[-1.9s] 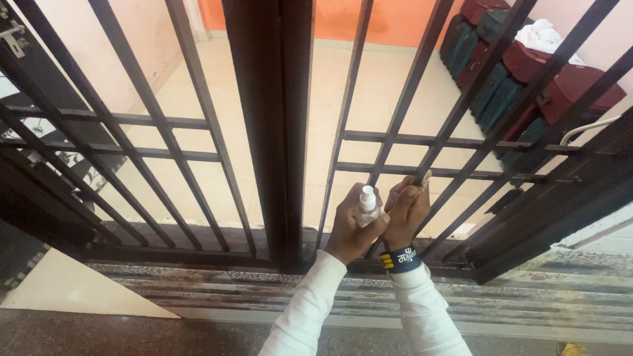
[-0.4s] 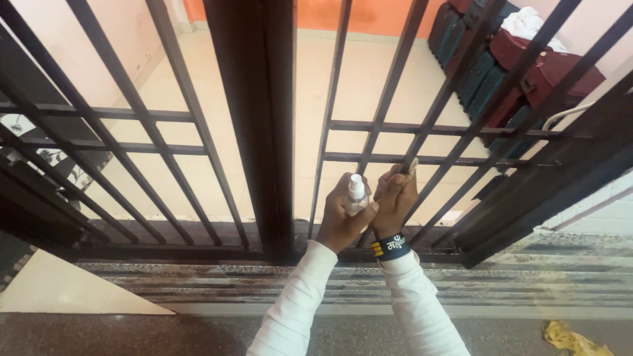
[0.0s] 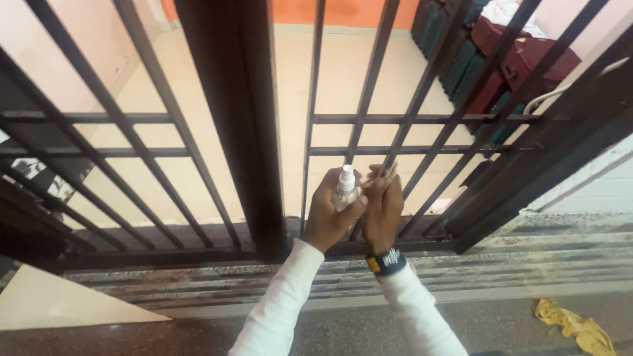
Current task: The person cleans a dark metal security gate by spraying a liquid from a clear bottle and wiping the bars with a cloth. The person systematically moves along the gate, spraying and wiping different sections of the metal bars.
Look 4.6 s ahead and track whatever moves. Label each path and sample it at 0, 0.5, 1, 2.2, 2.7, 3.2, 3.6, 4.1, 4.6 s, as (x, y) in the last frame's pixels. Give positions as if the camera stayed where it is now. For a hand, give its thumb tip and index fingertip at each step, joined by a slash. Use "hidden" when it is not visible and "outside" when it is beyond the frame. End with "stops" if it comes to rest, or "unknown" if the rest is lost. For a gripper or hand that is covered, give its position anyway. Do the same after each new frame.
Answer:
small clear spray bottle: (345, 190) (346, 189) (347, 176) (345, 177) (351, 178) stops
small beige cloth: (382, 176) (397, 139) (404, 132) (394, 125) (392, 143) (379, 175) (389, 143) (395, 127) (394, 141)
left hand: (364, 200)/(357, 177) (367, 195)/(351, 178) (364, 190)/(355, 162) (360, 189)/(357, 159) (365, 190)/(356, 167) (366, 189)/(356, 166) (364, 191)/(358, 164) (363, 192)/(353, 173) (364, 191)/(355, 173)
right hand: (379, 178)/(373, 170) (402, 139)/(402, 129) (410, 132)/(414, 123) (402, 133)/(407, 122) (390, 153)/(400, 146) (376, 180)/(378, 173) (389, 151)/(393, 146) (407, 127)/(407, 124) (399, 142)/(399, 145)

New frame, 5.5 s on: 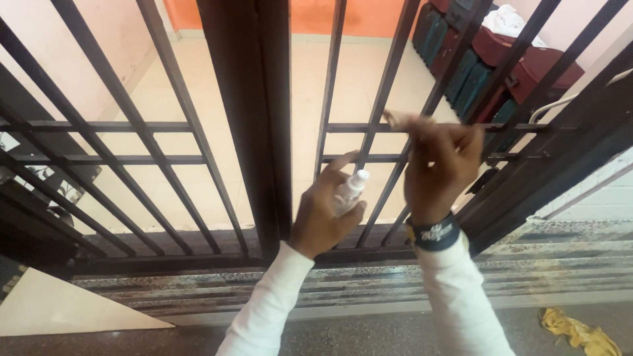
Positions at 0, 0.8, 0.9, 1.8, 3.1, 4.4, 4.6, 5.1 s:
small clear spray bottle: (349, 194) (273, 187) (273, 187) (305, 190) (366, 176) (362, 177) stops
small beige cloth: (405, 122) (344, 184) (353, 168) (363, 121) (389, 182) (406, 158) (408, 125) (462, 115)
left hand: (361, 204)/(354, 171) (296, 187)/(286, 181) (296, 187)/(287, 181) (328, 190)/(318, 170) (378, 192)/(376, 176) (378, 190)/(373, 174) (378, 192)/(372, 176) (373, 193)/(366, 181)
right hand: (411, 126)/(414, 125) (347, 189)/(339, 181) (358, 173)/(352, 165) (372, 131)/(371, 118) (388, 193)/(386, 179) (406, 170)/(408, 157) (411, 147)/(409, 131) (462, 137)/(464, 128)

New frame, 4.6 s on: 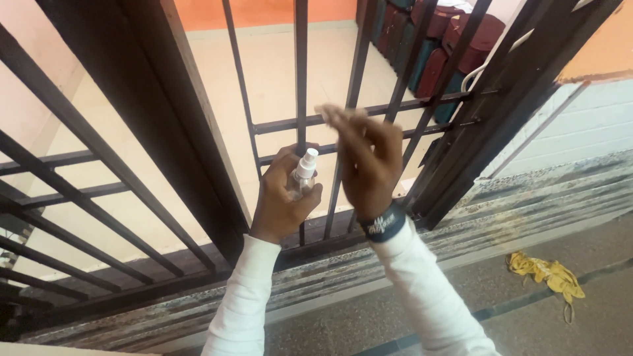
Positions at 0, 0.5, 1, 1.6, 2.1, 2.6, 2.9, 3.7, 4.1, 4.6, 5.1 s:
small beige cloth: (336, 115) (386, 97) (381, 112) (383, 117) (368, 153) (353, 164) (378, 102) (398, 139) (425, 89) (410, 124) (394, 162)
left hand: (321, 185)/(313, 170) (317, 188)/(308, 176) (316, 185)/(307, 176) (319, 187)/(310, 175) (318, 187)/(308, 178) (315, 186)/(305, 176) (315, 185)/(305, 175) (312, 185)/(308, 159) (315, 185)/(307, 171) (313, 182)/(310, 150) (313, 183)/(309, 155)
right hand: (344, 136)/(337, 121) (390, 118)/(389, 110) (386, 132)/(387, 116) (385, 128)/(389, 121) (369, 161)/(369, 154) (365, 174)/(359, 164) (385, 117)/(389, 105) (405, 151)/(403, 144) (427, 107)/(428, 96) (413, 135)/(419, 129) (399, 165)/(399, 160)

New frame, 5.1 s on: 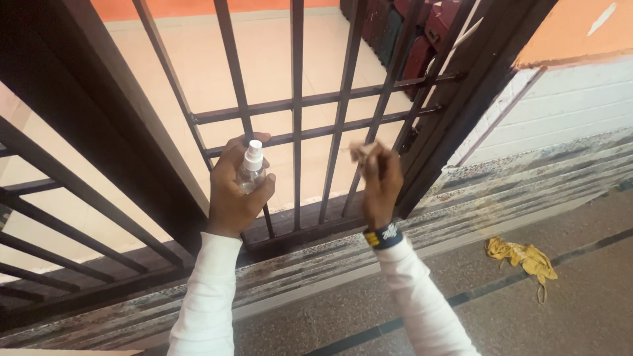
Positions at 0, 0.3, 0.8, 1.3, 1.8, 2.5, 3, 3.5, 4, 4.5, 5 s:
small clear spray bottle: (251, 166) (255, 167) (272, 195) (294, 216) (287, 210) (282, 222) (297, 206) (293, 221) (301, 226) (283, 233) (290, 232)
small beige cloth: (364, 152) (359, 174) (360, 146) (350, 147) (337, 201) (336, 202) (347, 175) (350, 147) (352, 152) (354, 191) (323, 194)
left hand: (273, 175)/(267, 145) (276, 176)/(271, 146) (288, 189)/(276, 180) (314, 218)/(297, 202) (306, 216)/(291, 194) (304, 230)/(281, 208) (305, 219)/(283, 180) (316, 219)/(292, 192) (322, 231)/(300, 196) (305, 235)/(278, 204) (314, 235)/(288, 202)
right hand: (369, 156)/(370, 150) (364, 169)/(363, 162) (364, 142)/(355, 148) (355, 148)/(343, 153) (342, 194)/(333, 196) (337, 197)/(334, 195) (351, 169)/(340, 179) (364, 146)/(347, 153) (369, 154)/(348, 152) (359, 194)/(354, 182) (325, 187)/(319, 187)

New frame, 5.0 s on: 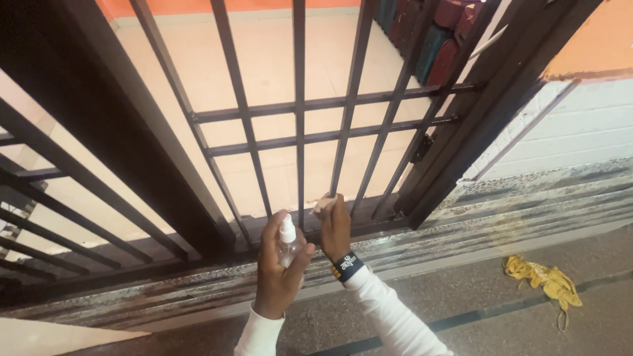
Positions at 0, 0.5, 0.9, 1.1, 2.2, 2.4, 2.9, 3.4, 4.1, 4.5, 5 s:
small clear spray bottle: (287, 241) (287, 241) (285, 241) (284, 243) (245, 251) (242, 250) (231, 247) (244, 247) (231, 246) (225, 248) (219, 248)
small beige cloth: (325, 204) (327, 194) (332, 154) (328, 196) (285, 198) (281, 220) (279, 217) (284, 198) (286, 178) (282, 199) (288, 201)
left hand: (311, 247)/(288, 211) (311, 248)/(289, 211) (308, 246)/(285, 211) (307, 249)/(284, 211) (269, 258)/(249, 220) (265, 258)/(245, 220) (256, 254)/(234, 217) (268, 250)/(240, 216) (256, 251)/(232, 215) (250, 252)/(227, 216) (244, 254)/(220, 217)
right hand: (327, 198)/(323, 196) (328, 187)/(320, 187) (345, 155)/(326, 161) (330, 187)/(322, 188) (288, 189)/(285, 190) (288, 209)/(284, 211) (288, 205)/(285, 201) (293, 190)/(285, 186) (300, 164)/(286, 162) (294, 188)/(283, 186) (295, 208)/(291, 196)

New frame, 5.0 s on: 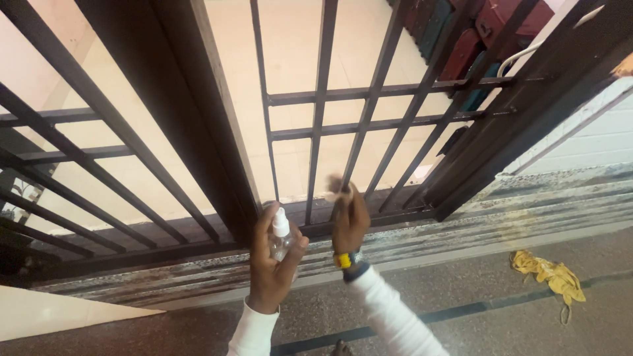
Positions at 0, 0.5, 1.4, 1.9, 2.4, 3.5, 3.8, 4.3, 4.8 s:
small clear spray bottle: (281, 234) (264, 235) (251, 235) (240, 244) (233, 249) (237, 252) (238, 251) (244, 247) (249, 244)
small beige cloth: (338, 188) (305, 168) (299, 196) (274, 182) (274, 218) (326, 198) (334, 190) (302, 186) (297, 170)
left hand: (305, 241)/(280, 204) (288, 240)/(265, 203) (275, 237)/(254, 204) (263, 246)/(246, 216) (256, 252)/(240, 222) (260, 254)/(245, 226) (261, 253)/(245, 224) (267, 248)/(254, 219) (272, 247)/(260, 217)
right hand: (346, 196)/(341, 183) (322, 163)/(306, 157) (311, 191)/(302, 187) (276, 189)/(281, 167) (276, 220)/(276, 207) (329, 210)/(338, 193) (334, 201)/(340, 183) (313, 179)/(307, 179) (315, 164)/(307, 160)

